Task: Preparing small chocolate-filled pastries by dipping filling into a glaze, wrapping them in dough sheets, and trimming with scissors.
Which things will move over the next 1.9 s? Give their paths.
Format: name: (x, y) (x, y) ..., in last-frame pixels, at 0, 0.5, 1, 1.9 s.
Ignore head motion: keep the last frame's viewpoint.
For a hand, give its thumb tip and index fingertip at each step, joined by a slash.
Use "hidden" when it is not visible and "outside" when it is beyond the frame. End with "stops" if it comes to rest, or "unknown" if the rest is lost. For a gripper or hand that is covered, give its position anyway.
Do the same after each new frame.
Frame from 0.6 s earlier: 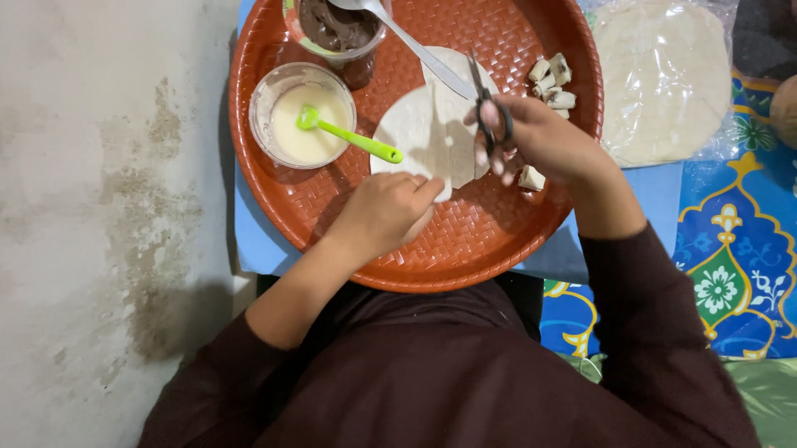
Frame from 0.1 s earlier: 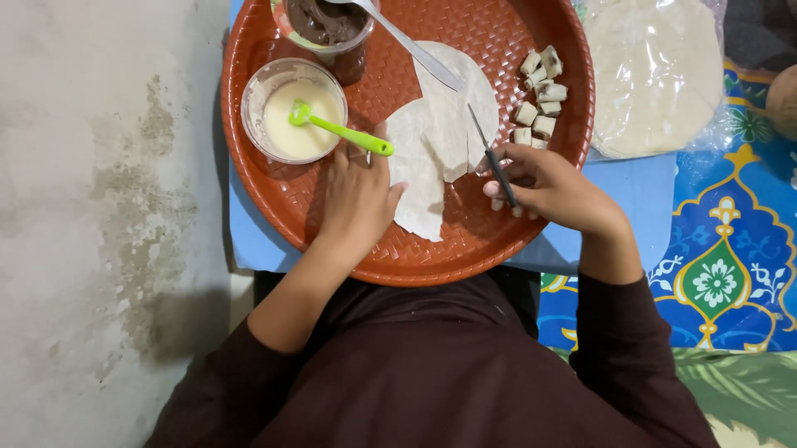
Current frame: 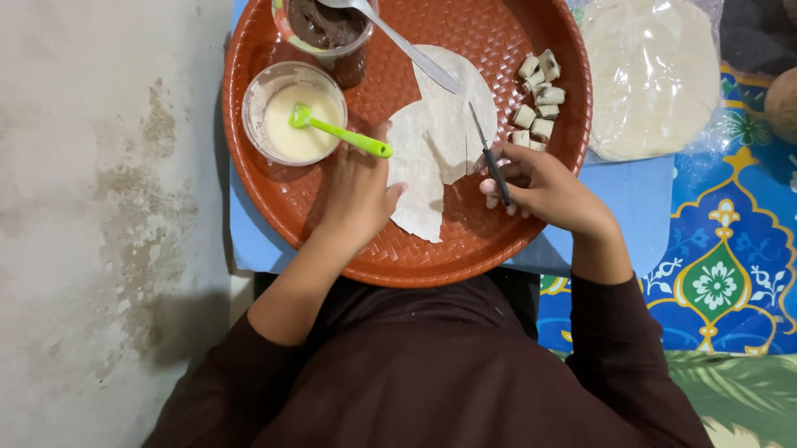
black-handled scissors: (488, 153) (491, 142) (413, 148) (414, 131)
white dough sheet piece: (416, 172) (418, 172) (412, 186) (385, 209)
left hand: (400, 188)/(386, 125) (399, 175)/(411, 137) (386, 189)/(377, 145) (370, 207)/(368, 187)
right hand: (484, 186)/(486, 176) (485, 177)/(482, 165) (439, 166)/(426, 142) (425, 162)/(421, 135)

